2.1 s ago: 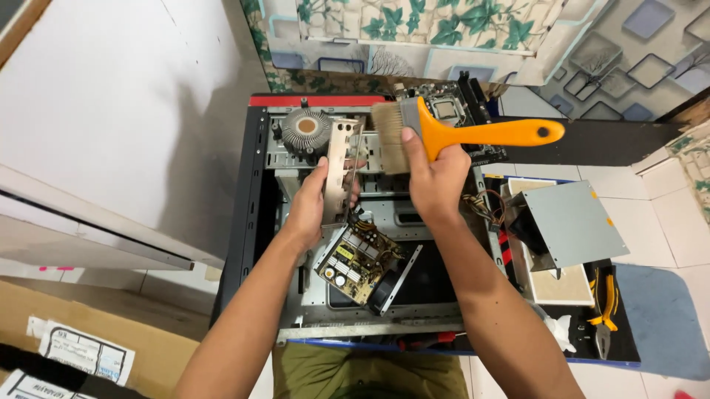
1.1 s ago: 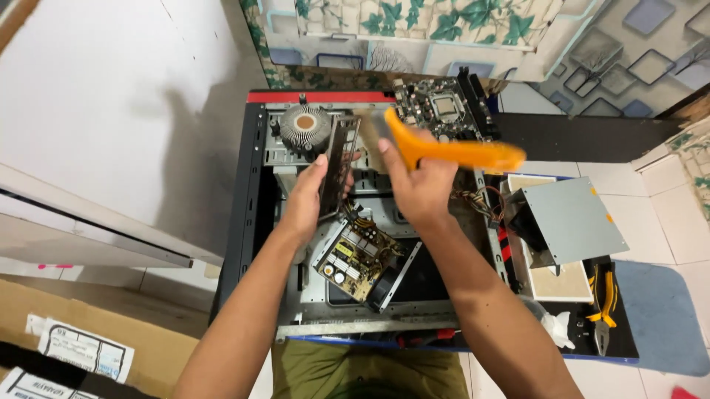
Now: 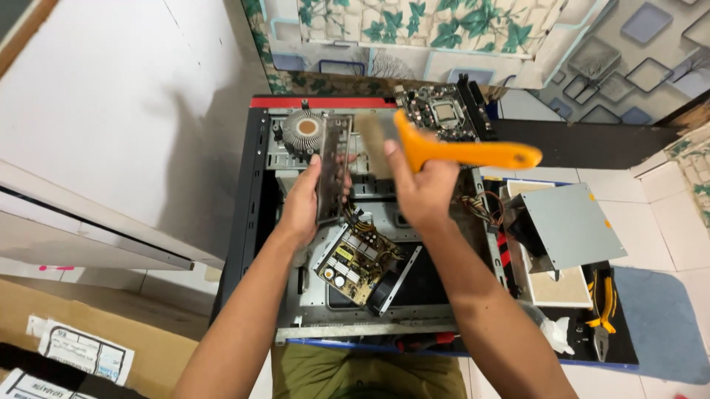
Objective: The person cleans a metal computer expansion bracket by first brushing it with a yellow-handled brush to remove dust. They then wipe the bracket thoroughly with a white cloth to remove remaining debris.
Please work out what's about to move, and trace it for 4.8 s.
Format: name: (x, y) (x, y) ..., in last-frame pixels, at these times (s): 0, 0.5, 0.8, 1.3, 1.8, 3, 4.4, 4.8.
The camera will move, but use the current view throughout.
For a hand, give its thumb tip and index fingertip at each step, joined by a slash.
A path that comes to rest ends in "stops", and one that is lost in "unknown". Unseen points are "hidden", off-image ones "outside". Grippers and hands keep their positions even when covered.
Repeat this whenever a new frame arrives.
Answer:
metal I/O shield bracket: (333, 168) (331, 169) (342, 168) (315, 152) (342, 164) (354, 181) (332, 161) (349, 178)
yellow-handled brush: (433, 151) (423, 163) (420, 161) (379, 168) (379, 163) (432, 141) (369, 179) (388, 160)
left hand: (316, 156)/(353, 159) (328, 160)/(334, 162) (334, 165)/(333, 161) (314, 158)/(311, 152) (331, 169)/(331, 159) (346, 180)/(348, 165) (325, 172)/(324, 151) (322, 157)/(347, 152)
right hand: (390, 142)/(402, 144) (377, 153)/(384, 146) (374, 154)/(382, 145) (356, 180)/(364, 170) (366, 184)/(378, 183) (379, 150)/(397, 148) (352, 196)/(373, 198) (358, 171)/(392, 190)

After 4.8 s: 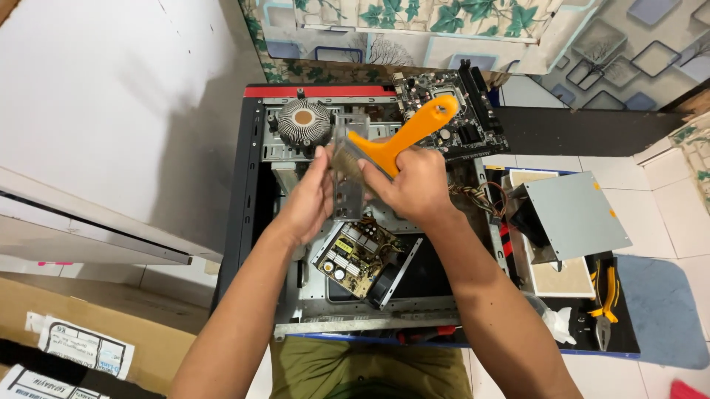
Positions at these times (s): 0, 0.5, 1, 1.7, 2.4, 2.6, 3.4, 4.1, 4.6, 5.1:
metal I/O shield bracket: (348, 168) (336, 162) (315, 161) (340, 177) (303, 158) (314, 162) (285, 155) (301, 156) (317, 165) (314, 163)
yellow-handled brush: (388, 150) (455, 128) (401, 156) (456, 136) (369, 171) (377, 156) (451, 115) (484, 121) (426, 205) (419, 208)
left hand: (320, 147)/(346, 142) (364, 190)/(346, 151) (307, 146)/(349, 138) (324, 149)/(379, 163) (278, 137)/(325, 148) (285, 141)/(329, 152) (257, 137)/(305, 142) (270, 139)/(318, 145) (293, 144)/(338, 155) (287, 145)/(334, 153)
right hand: (357, 161)/(393, 181) (409, 128)/(419, 127) (362, 168)/(371, 167) (412, 127)/(415, 132) (348, 193)/(353, 191) (344, 178)/(365, 186) (435, 112)/(422, 130) (493, 108)/(487, 106) (415, 210)/(416, 198) (413, 211)/(411, 202)

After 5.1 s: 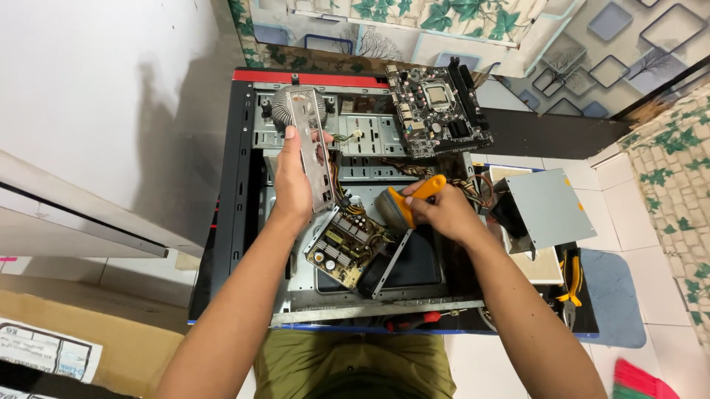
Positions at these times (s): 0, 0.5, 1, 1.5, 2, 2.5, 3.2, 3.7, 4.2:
metal I/O shield bracket: (312, 151) (312, 151) (307, 149) (299, 143) (277, 135) (288, 133) (295, 137) (336, 122) (340, 132)
yellow-handled brush: (410, 199) (413, 200) (421, 200) (422, 199) (432, 189) stops
crumpled white cloth: hidden hidden hidden hidden hidden hidden (367, 192) (414, 107) (422, 110)
left hand: (286, 131)/(331, 142) (286, 130)/(331, 142) (286, 128)/(332, 142) (274, 124)/(319, 134) (247, 112)/(300, 121) (260, 109)/(313, 123) (266, 113)/(319, 125) (317, 90)/(364, 107) (319, 102)/(366, 121)
right hand: (403, 203)/(401, 194) (414, 199)/(413, 189) (433, 191)/(441, 172) (445, 193)/(450, 173) (301, 228)/(296, 223) (278, 244)/(284, 241) (367, 195)/(362, 191) (427, 112)/(419, 111) (424, 113)/(431, 105)

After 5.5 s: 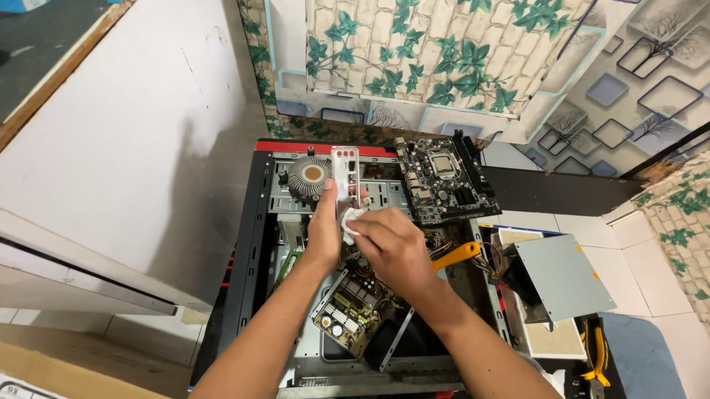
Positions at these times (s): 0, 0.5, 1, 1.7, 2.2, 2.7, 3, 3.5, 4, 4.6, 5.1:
metal I/O shield bracket: (347, 194) (343, 195) (336, 194) (340, 196) (347, 201) (346, 200) (364, 207) (367, 203) (365, 200) (350, 198) (346, 201)
crumpled white cloth: (352, 224) (347, 234) (340, 236) (386, 199) (374, 211) (342, 239) (361, 223) (360, 218) (358, 216) (345, 228) (339, 237)
left hand: (324, 182)/(366, 196) (323, 177)/(364, 192) (318, 177)/(358, 189) (316, 170)/(361, 189) (329, 171)/(367, 190) (327, 176)/(371, 193) (347, 183)/(382, 197) (356, 184)/(376, 197) (350, 183)/(381, 195) (331, 181)/(374, 198) (327, 177)/(369, 190)
right hand: (353, 232)/(346, 230) (349, 238)/(342, 234) (342, 246)/(338, 246) (397, 203)/(393, 195) (373, 222)/(372, 199) (346, 244)/(337, 237) (363, 224)/(355, 218) (357, 229)/(354, 225) (357, 228)/(353, 223) (349, 236)/(343, 233) (344, 245)/(339, 243)

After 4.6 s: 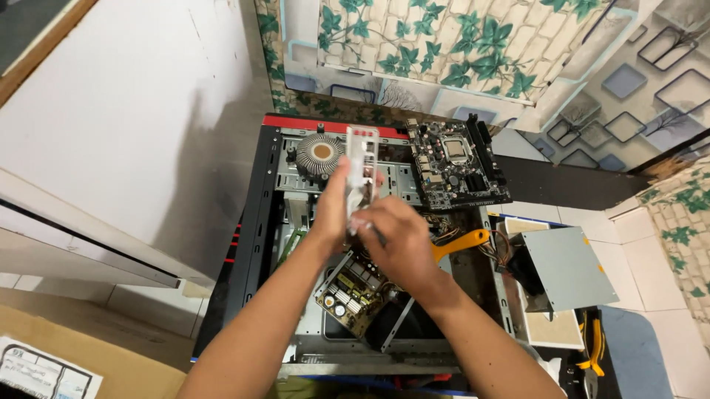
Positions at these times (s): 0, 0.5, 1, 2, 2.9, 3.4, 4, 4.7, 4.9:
metal I/O shield bracket: (361, 177) (356, 180) (358, 179) (372, 183) (373, 194) (371, 192) (354, 181) stops
crumpled white cloth: (355, 208) (349, 217) (351, 218) (365, 201) (432, 172) (418, 188) (385, 191) (374, 197) (368, 203)
left hand: (342, 159)/(385, 179) (338, 155)/(380, 171) (341, 155)/(382, 172) (355, 164)/(390, 180) (360, 159)/(399, 189) (361, 163)/(396, 191) (336, 153)/(376, 171) (337, 162)/(375, 171) (333, 161)/(374, 171)
right hand: (359, 216)/(353, 213) (353, 225)/(348, 224) (354, 227)/(348, 225) (363, 213)/(359, 213) (438, 184)/(436, 182) (446, 186)/(428, 178) (383, 197)/(390, 183) (377, 205)/(372, 207) (372, 207)/(368, 211)

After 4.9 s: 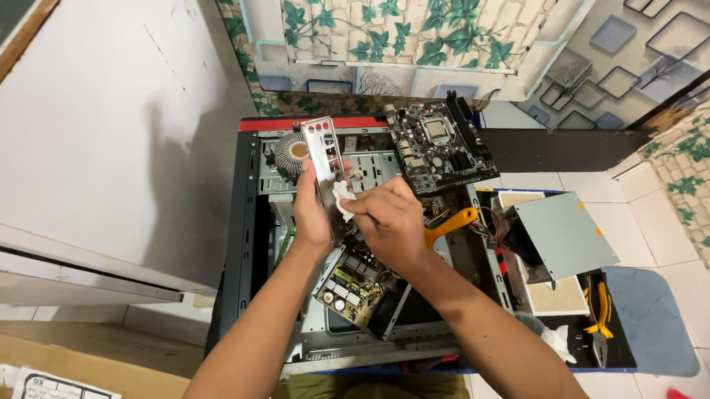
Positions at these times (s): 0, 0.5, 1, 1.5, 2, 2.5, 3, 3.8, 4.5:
metal I/O shield bracket: (330, 177) (329, 177) (335, 176) (363, 201) (349, 181) (365, 202) (334, 176) (350, 180) (334, 179)
crumpled white cloth: (344, 198) (354, 190) (329, 209) (361, 183) (342, 195) (365, 180) (326, 209) (341, 196) (325, 219)
left hand: (304, 161)/(348, 165) (305, 155)/(352, 163) (310, 154)/(354, 164) (348, 170)/(382, 182) (335, 165)/(369, 172) (351, 167)/(388, 186) (307, 153)/(353, 171) (331, 159)/(360, 171) (316, 153)/(356, 170)
right hand: (349, 202)/(345, 206) (359, 199)/(355, 203) (341, 217)/(331, 212) (366, 185)/(360, 185) (351, 202)/(346, 200) (369, 187)/(363, 185) (336, 219)/(327, 222) (348, 206)/(339, 205) (339, 225)/(330, 225)

